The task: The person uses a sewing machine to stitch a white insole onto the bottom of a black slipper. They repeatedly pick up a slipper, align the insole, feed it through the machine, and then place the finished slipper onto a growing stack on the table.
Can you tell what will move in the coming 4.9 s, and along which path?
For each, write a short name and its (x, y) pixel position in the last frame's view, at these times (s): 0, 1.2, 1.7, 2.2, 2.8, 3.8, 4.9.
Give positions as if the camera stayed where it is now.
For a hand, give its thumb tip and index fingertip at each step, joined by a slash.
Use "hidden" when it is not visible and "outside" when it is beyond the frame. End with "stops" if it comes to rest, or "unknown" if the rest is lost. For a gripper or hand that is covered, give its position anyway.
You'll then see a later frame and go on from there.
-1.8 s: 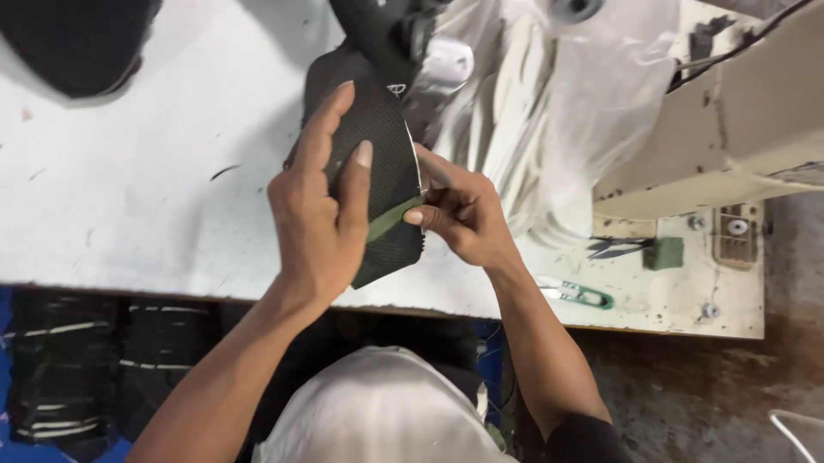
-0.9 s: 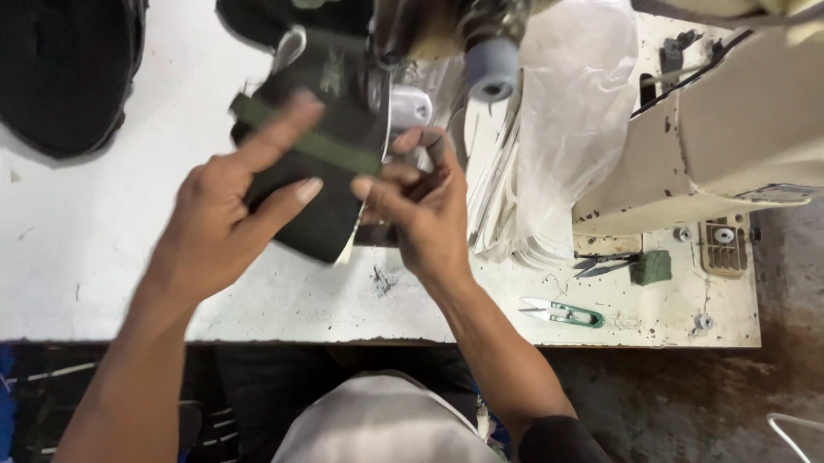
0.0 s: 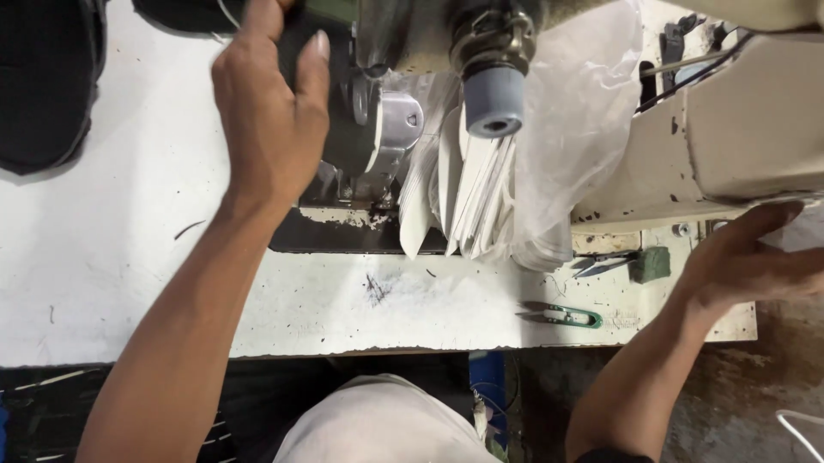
black shoe upper with green strap: (332, 90) (323, 48) stops
black shoe upper with green strap: hidden hidden hidden hidden hidden outside (174, 273)
white half-oval insert: (376, 141) hidden hidden (354, 113) (354, 113) hidden hidden
white half-oval insert: hidden hidden hidden (488, 136) (507, 153) (497, 208) (234, 210)
left hand: (315, 45)/(309, 6) outside outside unknown

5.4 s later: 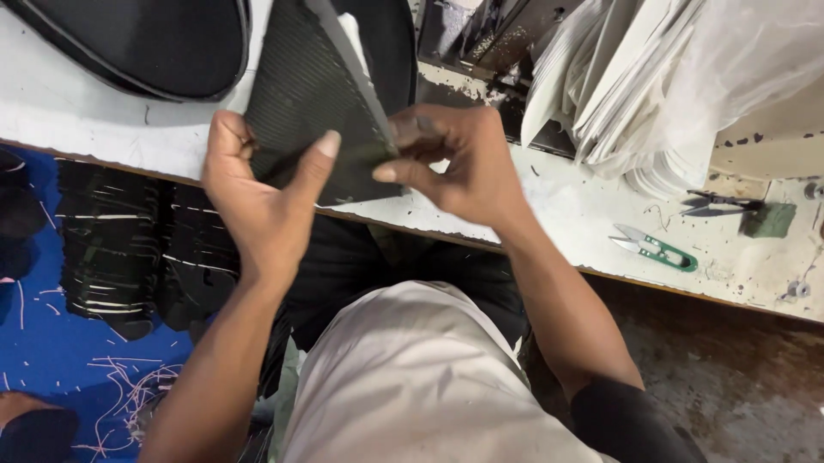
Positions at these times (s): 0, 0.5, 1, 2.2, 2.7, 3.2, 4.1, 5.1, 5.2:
black shoe upper with green strap: (322, 109) (451, 68) (536, 40) outside outside outside outside stops
black shoe upper with green strap: hidden hidden hidden hidden hidden hidden outside (354, 83) (351, 103)
white half-oval insert: hidden hidden hidden hidden hidden hidden (779, 35) (623, 120) (578, 146)
left hand: (329, 140)/(279, 139) (455, 43)/outside outside outside outside outside outside (392, 151)/(388, 128) (354, 137)/(314, 114)
right hand: (385, 160)/(375, 136) (479, 134)/(493, 49) (573, 98)/(586, 14) (566, 7)/outside outside unknown

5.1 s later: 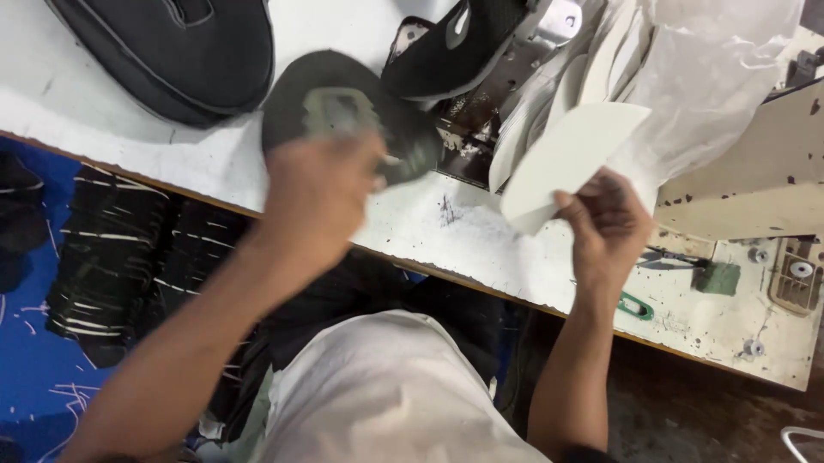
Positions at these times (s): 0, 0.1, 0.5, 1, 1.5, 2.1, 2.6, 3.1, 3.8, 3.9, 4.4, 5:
black shoe upper with green strap: (345, 116) (341, 125) (290, 142) (301, 144) (323, 127) (495, 94) (482, 50) (486, 11) (504, 0) (513, 2) (488, 19) outside
white half-oval insert: (569, 161) (534, 180) (355, 114) (333, 100) (340, 108) hidden hidden hidden hidden hidden hidden hidden
left hand: (374, 173)/(371, 153) (341, 153)/(310, 130) (292, 177)/(280, 153) (304, 162)/(292, 144) (310, 135)/(252, 93) (519, 52)/outside outside (487, 31)/outside outside outside outside outside
right hand: (560, 193)/(579, 173) (529, 212)/(545, 189) (383, 152)/(385, 132) (364, 159)/(358, 145) (358, 186)/(358, 136) (525, 147)/(541, 80) (494, 113)/(525, 78) (508, 67)/(551, 52) unknown

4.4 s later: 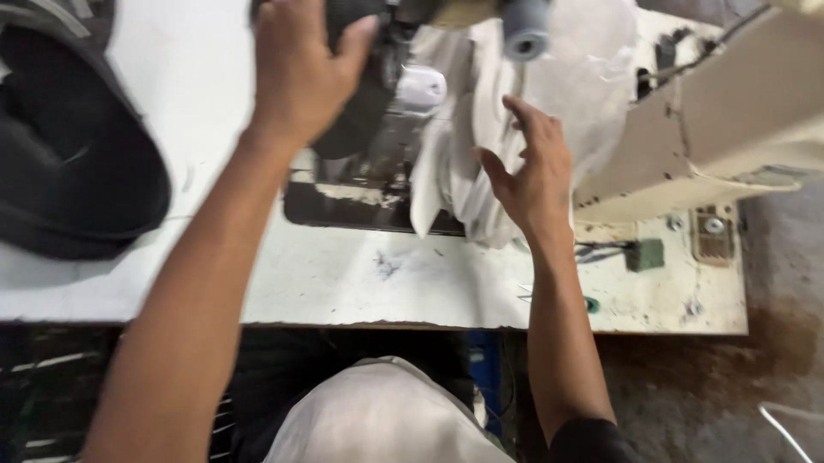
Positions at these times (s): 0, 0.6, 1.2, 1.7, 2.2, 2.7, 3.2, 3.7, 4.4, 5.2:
black shoe upper with green strap: (354, 90) (329, 84) (329, 84) (329, 84) (329, 84) (329, 84) (329, 84) (329, 84) (329, 84) hidden
black shoe upper with green strap: hidden (55, 139) (62, 128) (205, 183) (241, 173) (195, 208) (204, 223) (272, 213) (339, 151) (336, 96)
white half-oval insert: hidden (554, 99) (544, 160) (511, 217) (477, 177) (286, 188) (191, 185) hidden hidden hidden
left hand: (369, 31)/outside outside outside (166, 241)/(155, 211) (257, 241)/(262, 225) (182, 252)/(165, 233) (197, 253)/(178, 242) (250, 190)/(229, 140) (340, 73)/(334, 24) (341, 67)/(332, 5)
right hand: (490, 151)/(518, 103) (552, 120)/(557, 127) (572, 192)/(589, 186) (541, 221)/(551, 222) (493, 209)/(502, 178) (315, 218)/(317, 205) (256, 253)/(242, 237) (314, 249)/(302, 186) (381, 193)/(389, 129) (431, 127)/(456, 102)

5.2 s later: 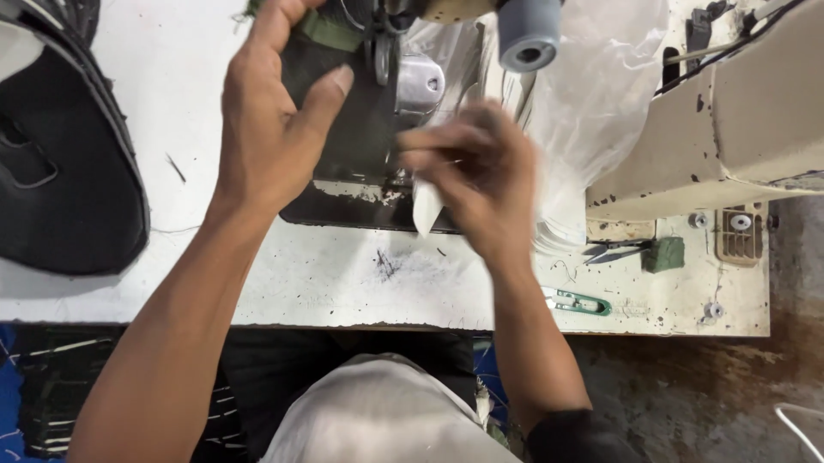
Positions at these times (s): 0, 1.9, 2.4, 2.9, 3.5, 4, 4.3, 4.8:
black shoe upper with green strap: (341, 109) (337, 78) stops
black shoe upper with green strap: hidden hidden hidden hidden (249, 197) (214, 292) (230, 294) (240, 303)
bunch of white half-oval inserts: hidden (552, 85) (533, 121) (503, 108) (533, 161) stops
white half-oval insert: hidden hidden hidden hidden (560, 152) (456, 264) (321, 248) (239, 255)
right hand: (446, 146)/(474, 121) (631, 50)/(639, 59) (621, 56)/(622, 52) (430, 133)/(487, 113) (573, 195)/(596, 143) (476, 291)/(474, 266) (341, 279)/(349, 264) (296, 316)/(279, 307)

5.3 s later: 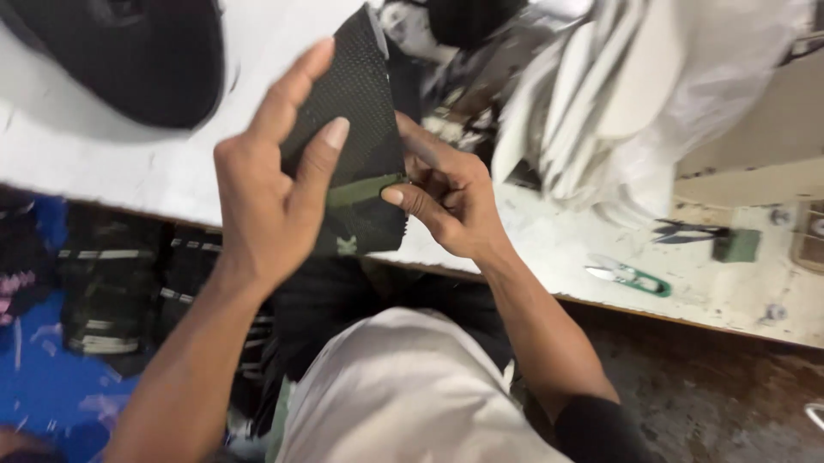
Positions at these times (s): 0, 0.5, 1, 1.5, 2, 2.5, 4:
black shoe upper with green strap: (350, 141) (464, 95) outside outside outside hidden (408, 53)
left hand: (342, 126)/(311, 52) (471, 49)/outside outside outside outside unknown
right hand: (385, 195)/(395, 111) (502, 139)/(513, 58) (477, 69)/(526, 46) (532, 52)/(563, 20) outside (605, 71)/(664, 49) (468, 204)/(469, 187)

